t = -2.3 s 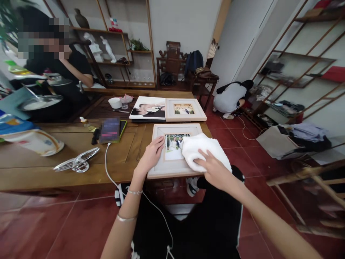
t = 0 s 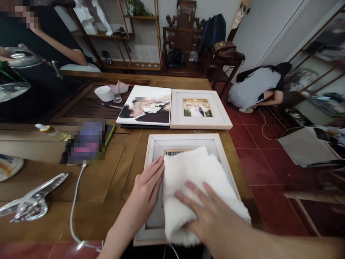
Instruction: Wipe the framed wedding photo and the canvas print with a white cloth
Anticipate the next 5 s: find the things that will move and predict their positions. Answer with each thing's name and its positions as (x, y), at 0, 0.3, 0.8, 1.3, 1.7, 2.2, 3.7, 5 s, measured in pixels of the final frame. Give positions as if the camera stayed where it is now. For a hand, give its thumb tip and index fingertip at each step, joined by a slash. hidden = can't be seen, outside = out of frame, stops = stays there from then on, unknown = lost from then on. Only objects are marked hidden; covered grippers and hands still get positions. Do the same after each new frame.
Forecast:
white fluffy cloth: (199, 191) (200, 142) (224, 188) (181, 144) (181, 179) (217, 159) (233, 206) (239, 198)
left hand: (159, 179)/(169, 161) (161, 175)/(169, 161) (158, 172)/(167, 159) (155, 172)/(155, 150) (147, 174)/(152, 156) (167, 176)/(164, 155) (165, 175)/(169, 161) (166, 178)/(167, 161)
right hand: (190, 232)/(180, 224) (203, 167)/(180, 158) (232, 232)/(206, 218) (176, 168)/(163, 161) (173, 218)/(156, 203) (239, 170)/(210, 166) (261, 244)/(218, 228) (247, 234)/(217, 224)

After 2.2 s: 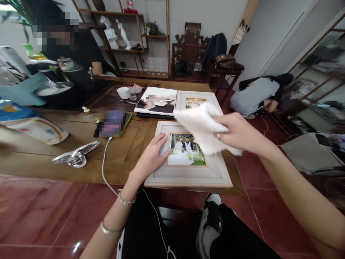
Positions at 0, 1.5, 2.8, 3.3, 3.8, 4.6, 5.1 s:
white fluffy cloth: (205, 127) (217, 164) (223, 161) (210, 129) (217, 167) (215, 171) (207, 128)
left hand: (171, 150)/(169, 136) (169, 149)/(172, 141) stops
right hand: (219, 133)/(201, 132) (233, 183)/(206, 179) (226, 183)/(207, 181) (205, 143)/(194, 134) (216, 186)/(197, 183) (206, 200)/(189, 186) (196, 138)/(188, 129)

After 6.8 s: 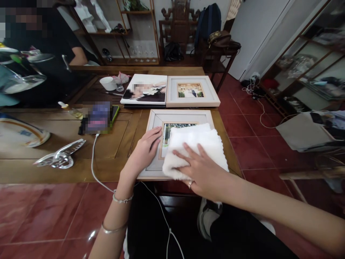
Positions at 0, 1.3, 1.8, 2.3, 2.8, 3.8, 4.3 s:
white fluffy cloth: (195, 151) (190, 120) (191, 159) (196, 109) (202, 153) (227, 144) (181, 150)
right hand: (186, 180)/(175, 170) (194, 135)/(171, 130) (195, 188)/(171, 183) (194, 125)/(176, 117) (208, 180)/(184, 179) (221, 169)/(209, 166) (175, 180)/(165, 175)

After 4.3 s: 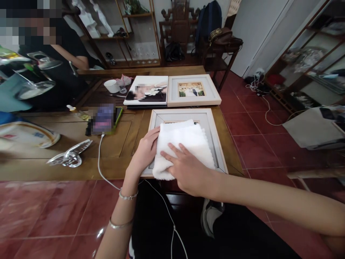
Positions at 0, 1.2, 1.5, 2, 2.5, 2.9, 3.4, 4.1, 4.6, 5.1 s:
white fluffy cloth: (182, 148) (195, 145) (206, 89) (174, 113) (216, 117) (226, 154) (209, 111) (209, 130) (208, 141) (199, 131)
left hand: (159, 138)/(167, 133) (161, 136)/(162, 124) (165, 141)/(169, 130) (165, 140)/(168, 131) (165, 139)/(168, 131) (165, 138)/(168, 130) stops
right hand: (177, 177)/(168, 173) (193, 170)/(180, 170) (220, 109)/(202, 97) (175, 125)/(163, 126) (219, 130)/(201, 130) (228, 175)/(207, 176) (204, 127)/(190, 119) (204, 147)/(187, 137) (203, 163)/(185, 155) (190, 152)/(176, 140)

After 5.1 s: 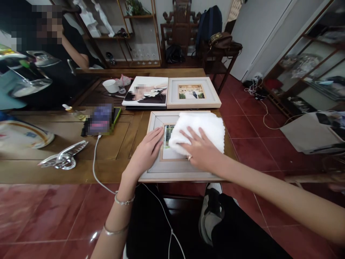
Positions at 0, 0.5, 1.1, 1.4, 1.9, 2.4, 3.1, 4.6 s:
white fluffy cloth: (198, 134) (199, 139) (192, 122) (189, 129) (187, 153) (179, 120) (221, 147) (218, 121)
left hand: (163, 142)/(166, 129) (163, 141)/(167, 129) (162, 141)/(167, 130) (160, 140)/(166, 130) (159, 140)/(166, 130) (153, 136)/(152, 118) (158, 139)/(162, 128) (163, 141)/(166, 130)
right hand: (190, 156)/(175, 142) (196, 160)/(178, 155) (186, 141)/(172, 130) (184, 148)/(169, 144) (185, 176)/(167, 170) (172, 138)/(161, 135) (208, 173)/(198, 175) (217, 134)/(203, 137)

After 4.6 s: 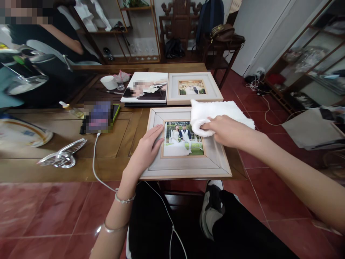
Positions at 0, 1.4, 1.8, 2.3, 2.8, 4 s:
white fluffy cloth: (220, 117) (229, 153) (210, 150) (213, 148) (211, 111) (204, 124)
right hand: (219, 131)/(204, 134) (223, 175)/(204, 172) (204, 175)/(192, 175) (206, 173)/(195, 175) (204, 128)/(191, 120) (200, 145)/(185, 138)

